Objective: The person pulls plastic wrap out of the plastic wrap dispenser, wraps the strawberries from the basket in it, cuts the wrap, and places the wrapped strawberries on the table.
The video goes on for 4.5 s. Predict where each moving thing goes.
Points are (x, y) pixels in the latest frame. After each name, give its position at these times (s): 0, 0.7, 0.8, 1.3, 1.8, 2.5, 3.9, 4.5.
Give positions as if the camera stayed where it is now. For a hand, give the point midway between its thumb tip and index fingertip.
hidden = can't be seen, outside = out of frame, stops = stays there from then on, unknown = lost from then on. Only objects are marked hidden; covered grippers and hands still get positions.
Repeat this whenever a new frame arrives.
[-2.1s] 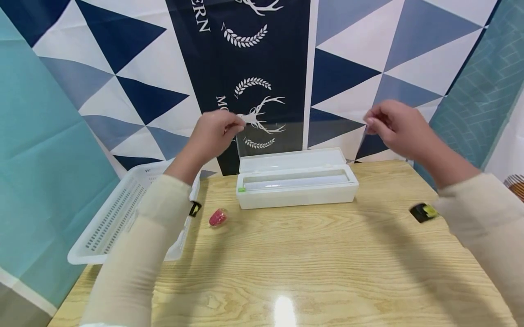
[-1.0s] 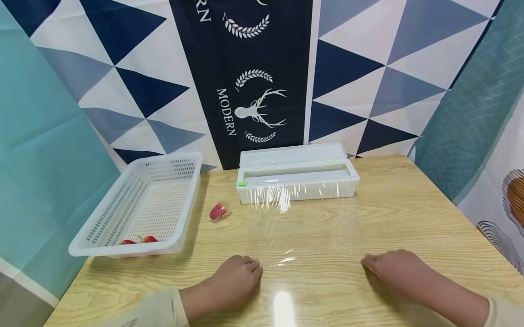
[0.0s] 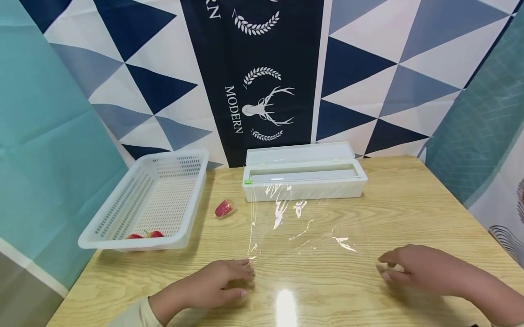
red and yellow strawberry: (155, 235) (155, 235) (155, 235) (155, 235) (160, 220) (168, 198) (313, 235) (313, 237)
left hand: (259, 288) (182, 213) (178, 211) (178, 234) (166, 240) (184, 200) (325, 239) (324, 241)
right hand: (391, 271) (377, 266) (375, 265) (375, 263) (378, 266) (374, 265) (372, 249) (370, 251)

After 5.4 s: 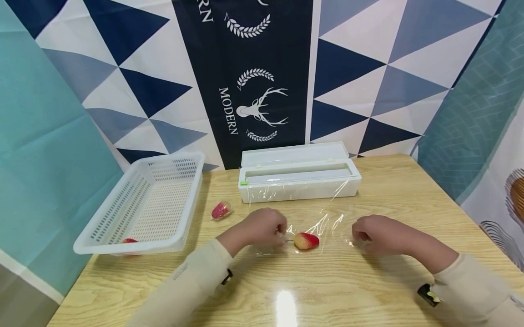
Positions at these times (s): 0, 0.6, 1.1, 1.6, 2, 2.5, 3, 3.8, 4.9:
left hand: (293, 242) (257, 253) (256, 253) (260, 248) (258, 244) (255, 245) (263, 236) (310, 245) (313, 237)
right hand: (369, 248) (370, 250) (371, 248) (369, 241) (364, 239) (368, 244) (363, 232) (319, 243) (318, 240)

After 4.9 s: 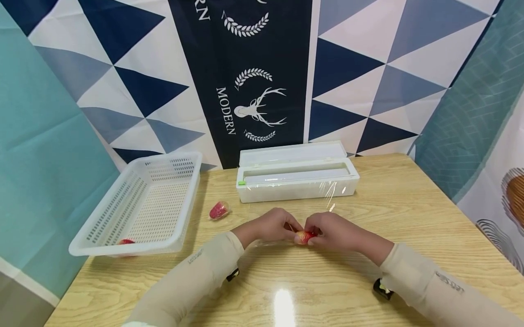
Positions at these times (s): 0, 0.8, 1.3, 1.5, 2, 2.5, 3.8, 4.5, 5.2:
clear plastic wrap sheet: (301, 216) (301, 213) (302, 210) (300, 208) (300, 203) (300, 199) (304, 199) stops
red and yellow strawberry: (304, 237) (304, 231) (305, 227) (304, 225) (301, 218) (300, 208) stops
left hand: (311, 238) (306, 222) (308, 229) (306, 227) (309, 223) (305, 210) (303, 210) stops
right hand: (316, 240) (314, 225) (317, 213) (318, 219) (313, 221) (312, 211) (361, 201) (355, 200) (355, 202)

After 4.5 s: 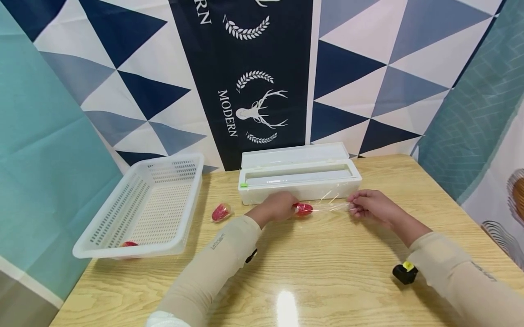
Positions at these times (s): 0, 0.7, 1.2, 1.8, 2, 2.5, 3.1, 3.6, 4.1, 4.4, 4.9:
clear plastic wrap sheet: (306, 200) (306, 201) (306, 201) (301, 198) (299, 200) (294, 199) stops
left hand: (303, 211) (303, 211) (303, 211) (303, 209) (295, 205) (261, 213) (263, 208) (264, 220) (270, 220) (267, 214) (265, 210)
right hand: (358, 201) (357, 203) (364, 194) (310, 212) (310, 209) stops

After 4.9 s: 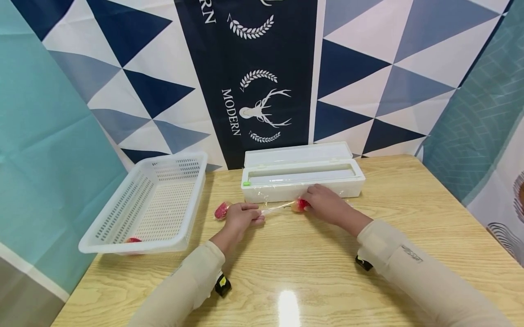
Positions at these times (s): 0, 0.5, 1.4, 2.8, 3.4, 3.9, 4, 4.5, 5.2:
clear plastic wrap sheet: (296, 199) (298, 199) (292, 201) (273, 204) (270, 202) (270, 203) (270, 203) (271, 203) (275, 203)
left hand: (267, 209) (266, 209) (263, 183) (257, 189) (259, 180) (257, 180) stops
right hand: (314, 205) (316, 206) (273, 181) (257, 185) (257, 183) (254, 184) (254, 184) (255, 184) (259, 184)

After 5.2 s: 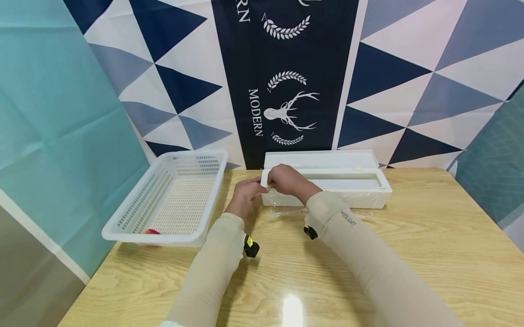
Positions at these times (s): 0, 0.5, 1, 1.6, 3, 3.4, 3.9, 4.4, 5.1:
clear plastic wrap sheet: (294, 207) (302, 207) (309, 207) (311, 207) (313, 207) (319, 207) (318, 206) (319, 207) (321, 212)
green slide cutter: (269, 187) (276, 188) (285, 187) (290, 188) (290, 187) (316, 186) (328, 187) (357, 186) (385, 187)
left hand: (275, 184) (275, 184) (275, 184) (274, 183) (289, 189) stops
right hand: (279, 186) (289, 187) (294, 187) (300, 187) (303, 187) (329, 187) (340, 188) (370, 190) (396, 188)

